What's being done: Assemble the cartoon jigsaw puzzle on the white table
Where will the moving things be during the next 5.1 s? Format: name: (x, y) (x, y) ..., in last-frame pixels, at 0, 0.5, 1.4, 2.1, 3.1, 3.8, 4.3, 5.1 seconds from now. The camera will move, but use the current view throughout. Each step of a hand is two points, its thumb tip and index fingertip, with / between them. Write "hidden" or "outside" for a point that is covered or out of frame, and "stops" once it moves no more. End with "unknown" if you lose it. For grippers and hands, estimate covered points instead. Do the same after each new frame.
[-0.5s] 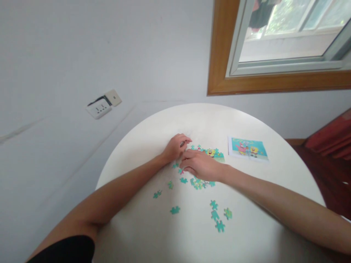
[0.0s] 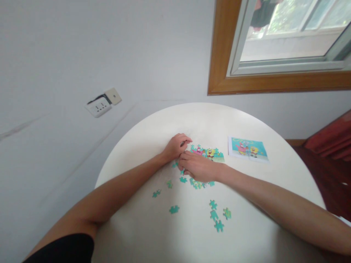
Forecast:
teal and pink puzzle piece: (180, 171) (183, 170) (195, 141) (195, 146) stops
left hand: (186, 143)/(192, 143) (184, 144)/(192, 144) (187, 143)/(193, 145) (186, 145)/(193, 149) (186, 145)/(195, 146) (186, 145)/(199, 145) (187, 145)/(196, 145) (187, 145)/(196, 147)
right hand: (185, 174)/(182, 172) (187, 172)/(183, 172) (200, 141)/(194, 140) (198, 143)/(194, 146) (203, 133)/(199, 134) (213, 128)/(208, 127) (213, 129)/(208, 128) (206, 174)/(203, 176)

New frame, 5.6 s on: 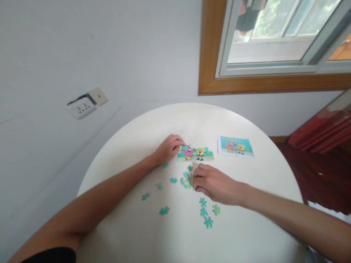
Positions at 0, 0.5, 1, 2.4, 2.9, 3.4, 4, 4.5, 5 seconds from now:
teal and yellow puzzle piece: (194, 183) (194, 183) (195, 183) (193, 146) (195, 149) (195, 149) hidden hidden hidden
left hand: (178, 146)/(187, 147) (179, 146)/(186, 147) (179, 146)/(187, 148) (181, 150)/(192, 152) (184, 151)/(192, 150) (186, 152)/(193, 150) stops
right hand: (195, 189)/(196, 193) (202, 190)/(197, 195) (202, 190)/(197, 193) (195, 145)/(194, 147) (201, 136)/(197, 135) (202, 135)/(196, 136) (197, 164)/(196, 169) (195, 179)/(194, 177) (196, 172)/(195, 174)

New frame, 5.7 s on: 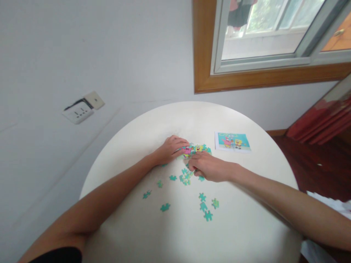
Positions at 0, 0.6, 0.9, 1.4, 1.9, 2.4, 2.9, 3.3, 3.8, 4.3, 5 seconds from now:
teal patterned puzzle piece: (193, 170) (193, 170) (199, 148) (199, 151) (203, 167) (208, 171) stops
teal puzzle piece with dark mark: (147, 194) (147, 194) (147, 194) (147, 194) (147, 194) (147, 194) (147, 194) (145, 201) (194, 141) (194, 143) (194, 145)
right hand: (197, 174)/(195, 174) (197, 171)/(197, 175) (199, 148)/(199, 147) (201, 153)/(200, 154) (209, 171)/(206, 171) (160, 193)/(159, 191) (153, 199)/(152, 197) (150, 198)/(146, 202) (194, 140)/(193, 141) (195, 142)/(194, 142) (202, 138)/(194, 139)

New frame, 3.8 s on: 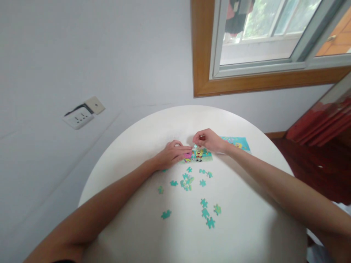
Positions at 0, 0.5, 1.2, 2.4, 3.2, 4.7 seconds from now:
left hand: (186, 156)/(193, 153) (187, 157)/(194, 152) (187, 157)/(194, 152) (184, 151)/(184, 143) (182, 163)/(184, 148) (178, 145)/(180, 144)
right hand: (195, 144)/(194, 145) (196, 146)/(195, 146) (203, 141)/(195, 143) (215, 137)/(211, 138) (212, 161)/(208, 151) (205, 158)/(201, 156)

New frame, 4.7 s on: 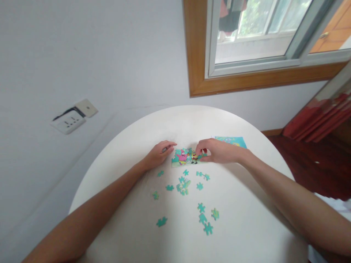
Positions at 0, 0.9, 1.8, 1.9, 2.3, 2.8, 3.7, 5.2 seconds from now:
teal puzzle piece: (201, 207) (192, 203) (195, 148) (194, 148) (194, 148) (194, 150) (194, 150) hidden
small teal puzzle piece: (161, 173) (161, 173) (161, 173) (161, 173) (161, 173) (161, 173) (164, 170) (195, 141)
left hand: (173, 148)/(177, 146) (175, 148)/(178, 147) (180, 158)/(186, 155) (180, 158)/(187, 155) (181, 158)/(187, 155) (181, 158)/(187, 155) (164, 174)/(164, 169) (181, 154)/(183, 152)
right hand: (202, 160)/(198, 158) (206, 207)/(204, 213) (195, 148)/(194, 149) (195, 147)/(194, 150) (196, 147)/(193, 150) (202, 144)/(193, 148) (200, 146)/(193, 149) (195, 143)/(193, 143)

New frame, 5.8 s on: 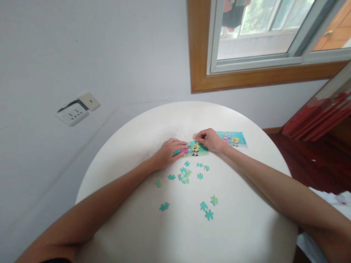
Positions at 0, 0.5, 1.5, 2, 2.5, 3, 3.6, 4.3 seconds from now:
left hand: (185, 153)/(189, 150) (185, 153)/(189, 150) (176, 153)/(177, 139) (173, 160)/(177, 143) (174, 159)/(178, 143) (174, 159)/(178, 144) (174, 159)/(177, 145) (172, 144)/(173, 144)
right hand: (198, 141)/(196, 142) (199, 138)/(197, 138) (212, 131)/(206, 133) (211, 144)/(210, 145) (211, 155)/(209, 150) (210, 154)/(209, 149) (211, 153)/(210, 150) (208, 138)/(206, 141)

